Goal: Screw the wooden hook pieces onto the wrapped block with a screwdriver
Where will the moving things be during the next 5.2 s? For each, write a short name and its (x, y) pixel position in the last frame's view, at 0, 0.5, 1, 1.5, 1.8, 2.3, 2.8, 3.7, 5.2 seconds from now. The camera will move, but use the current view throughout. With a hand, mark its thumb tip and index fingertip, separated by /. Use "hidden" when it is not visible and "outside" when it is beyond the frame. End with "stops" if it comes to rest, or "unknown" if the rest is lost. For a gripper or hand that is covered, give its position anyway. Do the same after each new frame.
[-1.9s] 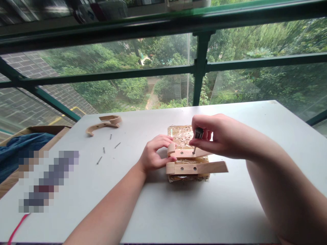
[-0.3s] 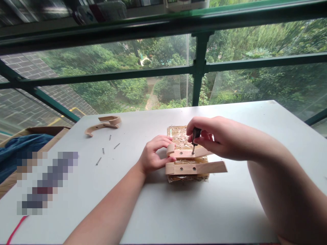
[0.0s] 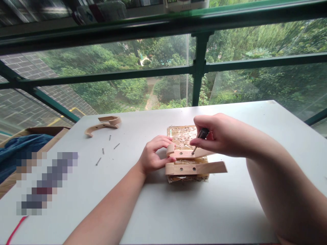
right hand: (194, 143)/(207, 137) (190, 145)/(188, 144) (202, 143)/(185, 137) (195, 145)/(205, 139) (196, 139)/(192, 138) (201, 142)/(191, 138) (195, 141)/(191, 136) (203, 143)/(201, 142) (197, 138)/(192, 135)

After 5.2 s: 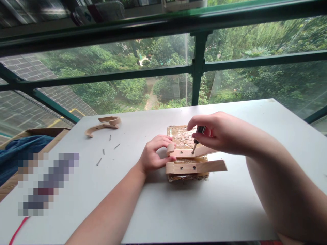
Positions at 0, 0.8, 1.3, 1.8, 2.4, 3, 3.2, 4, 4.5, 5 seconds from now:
small black-handled screwdriver: (198, 135) (196, 136) (200, 137) (197, 141) (195, 140) (193, 138) stops
right hand: (197, 137)/(192, 134) (198, 138)/(193, 137) (191, 139)/(201, 139) (198, 151)/(191, 152) (200, 148)/(191, 149) (194, 145)/(191, 144) (192, 147)/(191, 146) (197, 148)/(190, 148) (197, 141)/(183, 136) (199, 141)/(186, 138)

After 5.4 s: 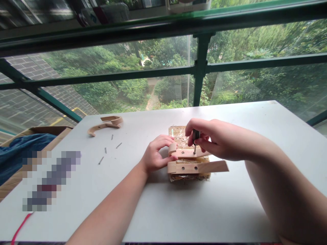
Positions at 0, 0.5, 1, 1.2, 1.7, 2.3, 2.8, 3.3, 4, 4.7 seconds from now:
right hand: (203, 142)/(190, 139) (198, 141)/(191, 138) (197, 142)/(197, 139) (197, 143)/(199, 140) (196, 143)/(197, 141) (194, 136)/(198, 139) (192, 142)/(200, 140) (191, 136)/(201, 136) (200, 140)/(191, 140) (193, 142)/(202, 139)

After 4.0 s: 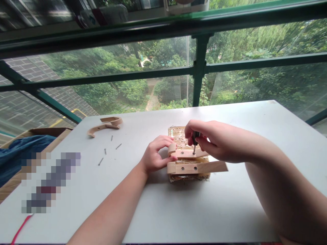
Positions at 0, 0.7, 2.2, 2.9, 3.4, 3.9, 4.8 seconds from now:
small black-handled screwdriver: (196, 139) (199, 139) (198, 137) (196, 138) (203, 139) (199, 141) (199, 138)
right hand: (200, 140)/(191, 141) (192, 142)/(201, 140) (192, 141)/(186, 140) (200, 138)/(189, 136) (198, 147)/(207, 144) (194, 147)/(191, 148) (201, 144)/(201, 140)

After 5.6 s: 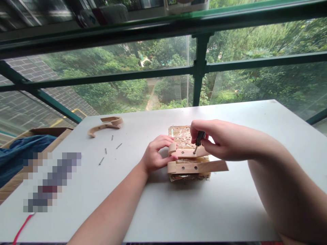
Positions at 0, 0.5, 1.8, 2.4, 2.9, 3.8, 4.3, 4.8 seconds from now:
right hand: (206, 143)/(198, 143) (199, 142)/(203, 139) (197, 145)/(206, 140) (194, 142)/(190, 144) (207, 138)/(193, 139) (197, 139)/(193, 141) (205, 140)/(195, 139) (199, 144)/(205, 139)

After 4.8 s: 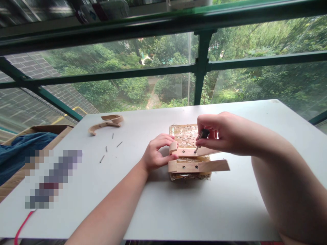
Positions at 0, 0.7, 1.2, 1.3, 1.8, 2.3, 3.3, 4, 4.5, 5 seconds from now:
right hand: (200, 143)/(207, 138) (207, 142)/(196, 143) (196, 139)/(204, 139) (194, 137)/(197, 140) (205, 143)/(193, 142) (197, 142)/(210, 138) (200, 143)/(206, 139) (203, 143)/(196, 143) (198, 138)/(197, 137) (205, 145)/(195, 146)

